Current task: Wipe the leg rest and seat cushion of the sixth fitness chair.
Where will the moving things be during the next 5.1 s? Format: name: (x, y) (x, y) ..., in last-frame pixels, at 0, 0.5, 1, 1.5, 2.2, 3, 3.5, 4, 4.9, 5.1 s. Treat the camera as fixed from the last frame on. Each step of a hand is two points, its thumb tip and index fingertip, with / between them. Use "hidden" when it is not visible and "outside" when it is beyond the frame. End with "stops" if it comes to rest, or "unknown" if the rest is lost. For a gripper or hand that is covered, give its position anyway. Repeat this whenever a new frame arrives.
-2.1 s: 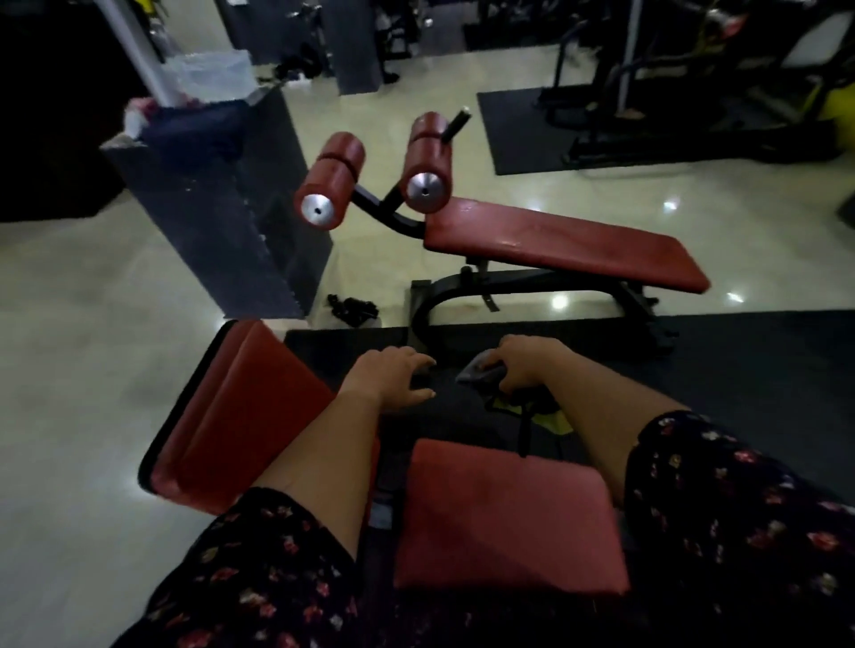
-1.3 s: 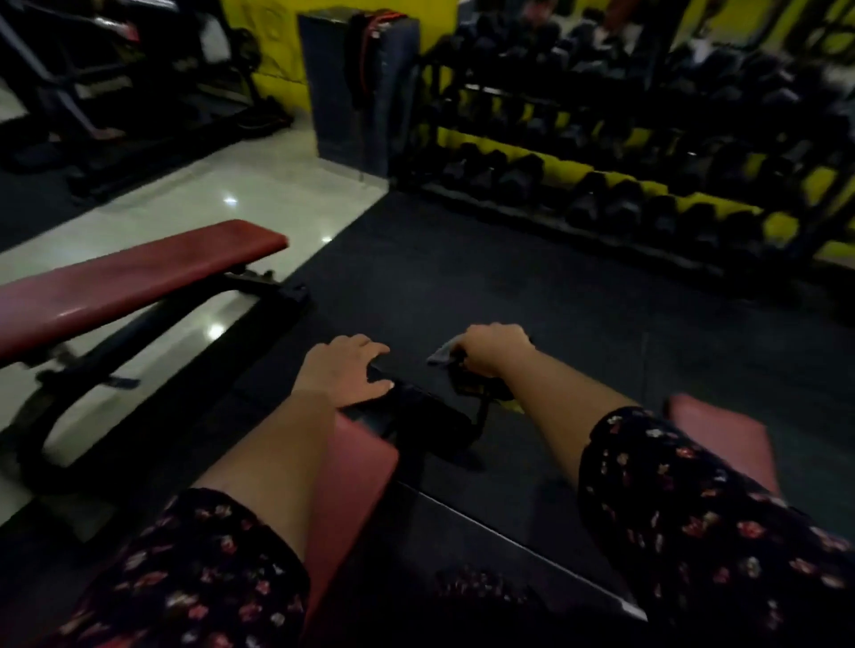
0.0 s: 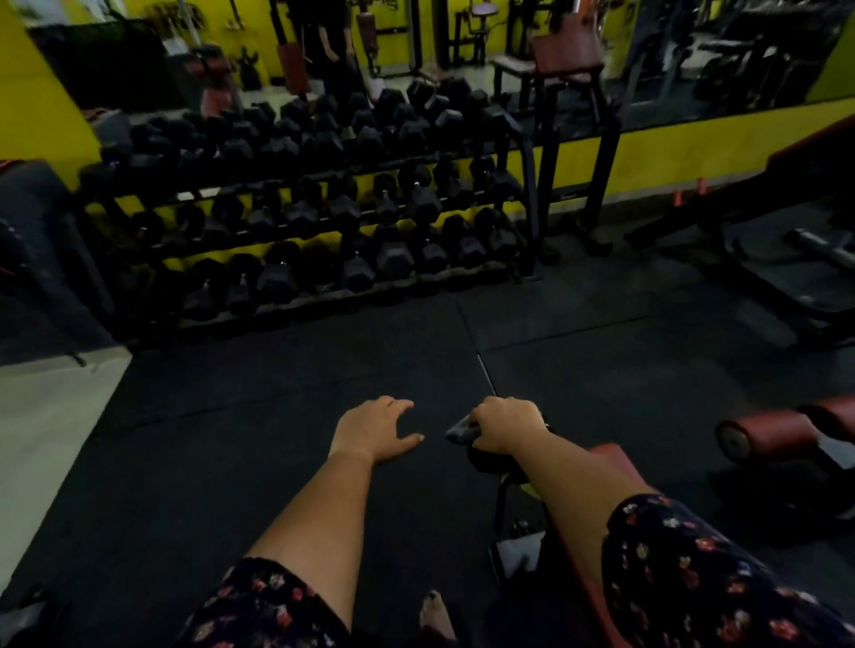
grey and yellow cleaning cloth: (484, 444) (429, 318) (373, 262) (295, 245) (51, 326) outside outside outside hidden hidden
left hand: (422, 430)/(411, 394) (377, 306)/(370, 283) (328, 260)/(318, 246) (251, 257)/(239, 250) (3, 364)/outside outside outside unknown
right hand: (475, 437)/(473, 421) (416, 304)/(414, 296) (365, 253)/(363, 251) (282, 238)/(276, 240) (35, 322)/(35, 326) outside outside outside unknown

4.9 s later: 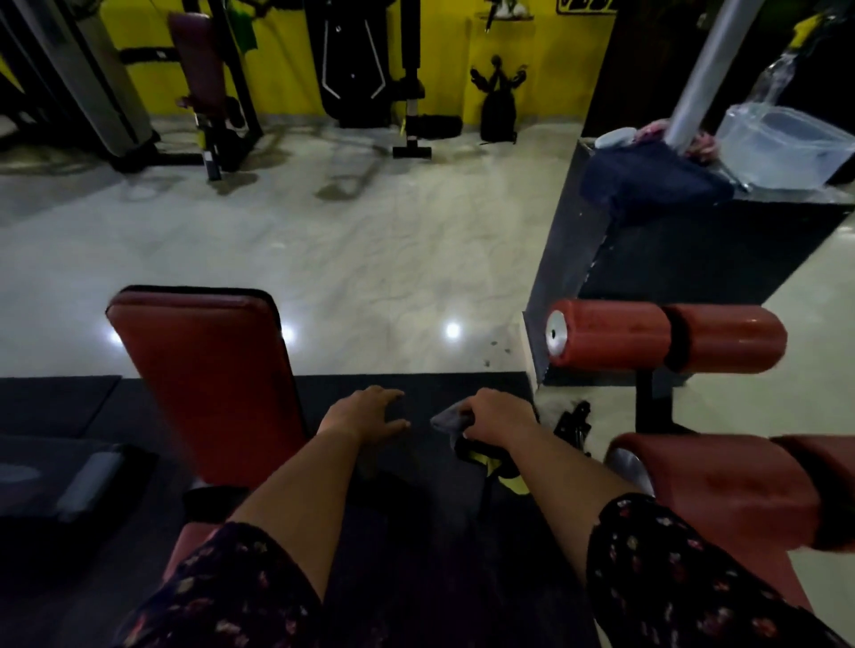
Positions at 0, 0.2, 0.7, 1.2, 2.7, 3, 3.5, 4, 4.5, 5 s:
grey and yellow cleaning cloth: (474, 442) (454, 394) (438, 303) (428, 251) (513, 185) (521, 208) (520, 245) (492, 272) (557, 284) (592, 308)
left hand: (407, 420)/(400, 386) (400, 368)/(396, 344) (389, 287)/(391, 270) (382, 240)/(381, 228) (482, 174)/(495, 171) (503, 188)/(519, 190) (524, 218)/(546, 222) (516, 247)/(542, 256) (594, 267)/(617, 279) (669, 310)/(685, 327)
right hand: (462, 428)/(459, 409) (444, 379)/(441, 363) (432, 292)/(427, 283) (422, 240)/(421, 234) (514, 175)/(516, 177) (524, 201)/(527, 205) (527, 238)/(543, 239) (497, 265)/(519, 269) (555, 282)/(581, 288) (583, 293)/(599, 323)

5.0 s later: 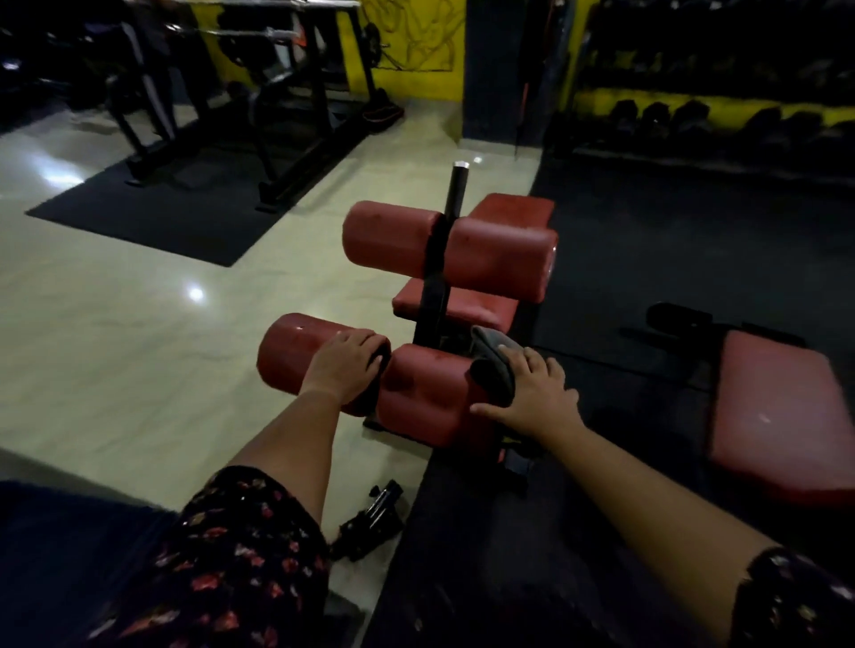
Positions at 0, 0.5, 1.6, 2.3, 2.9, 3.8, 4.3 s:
grey and yellow cleaning cloth: (494, 367) (496, 361) (488, 377) (473, 366) (446, 379) (462, 361) (452, 431)
right hand: (476, 407)/(502, 346) (487, 378)/(498, 343) (486, 418)/(492, 363) (479, 382)/(479, 342) (450, 409)/(432, 361) (444, 344)/(438, 324) (413, 463)/(409, 469)

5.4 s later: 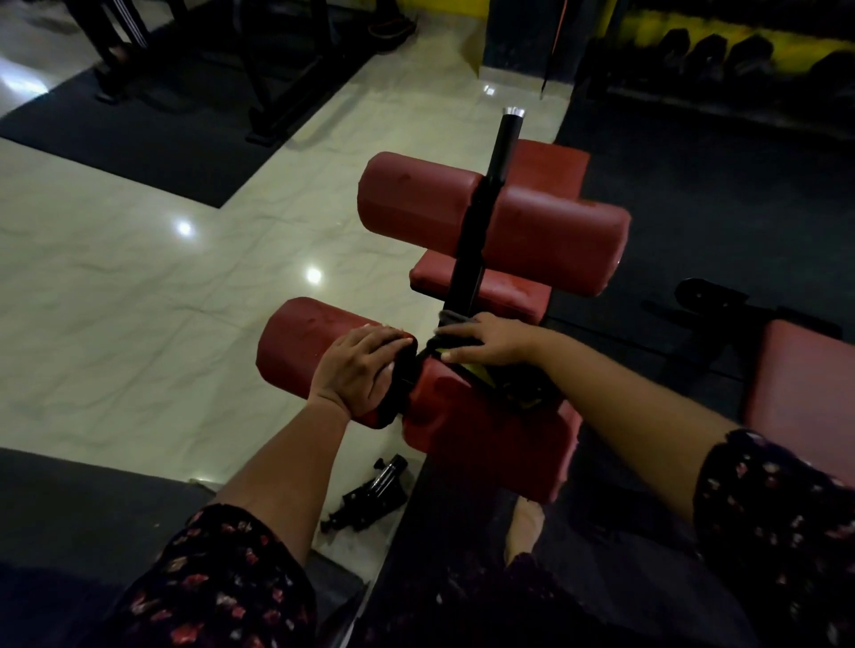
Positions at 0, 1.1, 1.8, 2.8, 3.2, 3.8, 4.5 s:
grey and yellow cleaning cloth: (492, 362) (595, 455) (586, 498) (445, 448) (430, 407) (471, 354) (409, 315)
left hand: (389, 361)/(403, 340) (388, 358)/(401, 338) (390, 361)/(403, 339) (391, 357)/(403, 337) (393, 364)/(402, 339) (391, 358)/(400, 333) (486, 369)/(405, 370)
right hand: (444, 363)/(440, 329) (565, 480)/(593, 425) (553, 521)/(590, 468) (410, 453)/(391, 448) (412, 383)/(379, 363) (459, 347)/(426, 321) (435, 328)/(389, 314)

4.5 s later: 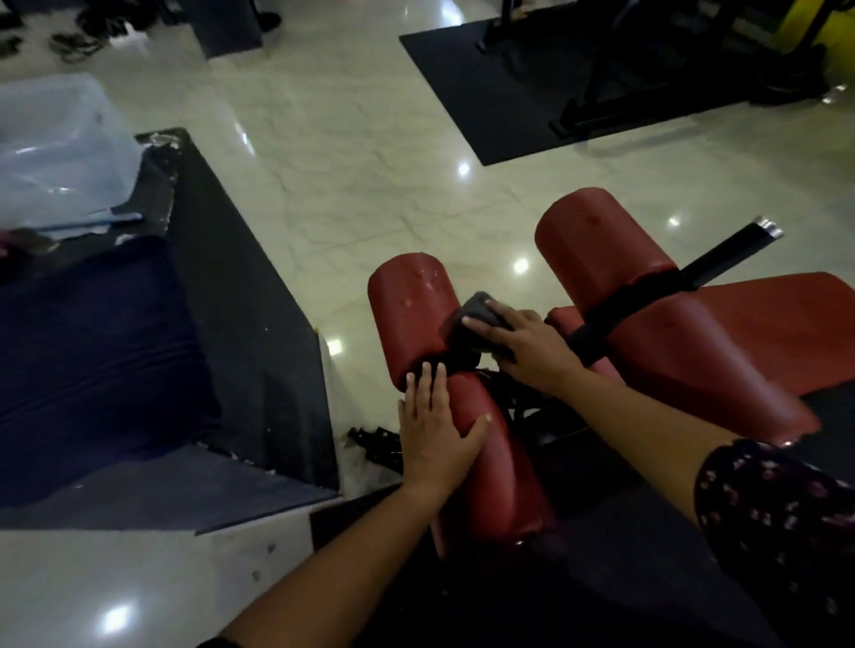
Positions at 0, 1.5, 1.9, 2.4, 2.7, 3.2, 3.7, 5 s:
grey and yellow cleaning cloth: (484, 329) (483, 338) (441, 307) (409, 312) (445, 305) (444, 276) (388, 291) (393, 266)
left hand: (485, 416)/(437, 362) (493, 386)/(421, 364) (494, 381)/(416, 364) (492, 382)/(421, 364) (490, 379)/(419, 360) (489, 378)/(418, 359) (487, 382)/(416, 361) (464, 354)/(421, 318)
right hand: (498, 357)/(467, 315) (498, 367)/(470, 326) (437, 327)/(402, 326) (390, 324)/(362, 335) (465, 332)/(429, 304) (451, 289)/(416, 261) (377, 308)/(342, 290) (387, 264)/(350, 259)

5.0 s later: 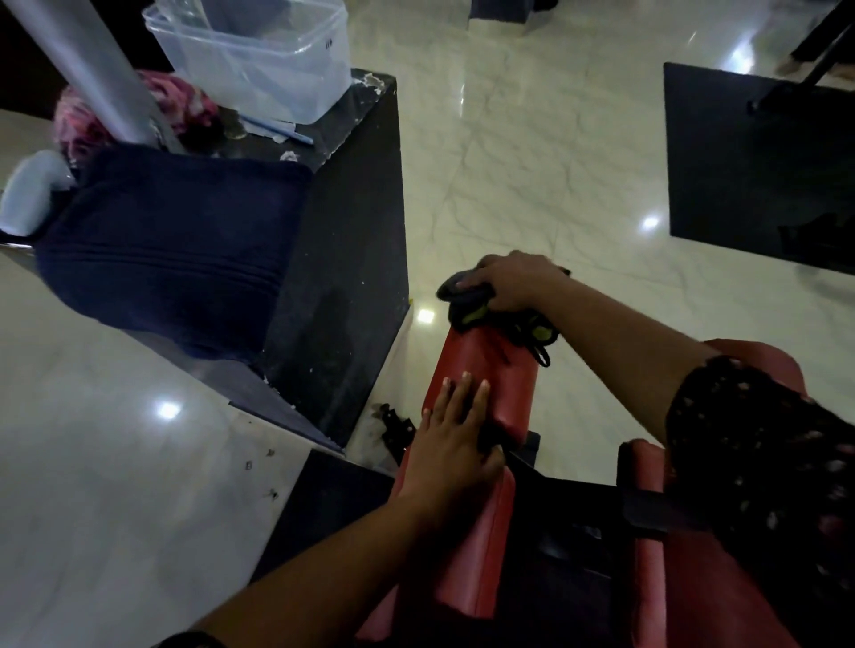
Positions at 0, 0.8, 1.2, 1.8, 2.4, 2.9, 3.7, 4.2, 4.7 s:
grey and yellow cleaning cloth: (492, 306) (510, 297) (551, 339) (548, 405) (525, 432) (451, 400) (475, 284) (526, 305) (611, 402)
left hand: (500, 441)/(482, 376) (500, 442)/(482, 374) (497, 436)/(481, 373) (497, 435)/(483, 375) (495, 501)/(425, 426) (498, 508)/(416, 432) (497, 504)/(428, 424) (494, 512)/(460, 427) (553, 468)/(539, 397)
right hand: (486, 301)/(456, 275) (524, 303)/(495, 275) (554, 350)/(545, 317) (535, 438)/(545, 388) (546, 488)/(512, 449) (461, 427)/(430, 420) (470, 303)/(451, 296) (547, 335)/(517, 289) (650, 440)/(612, 375)

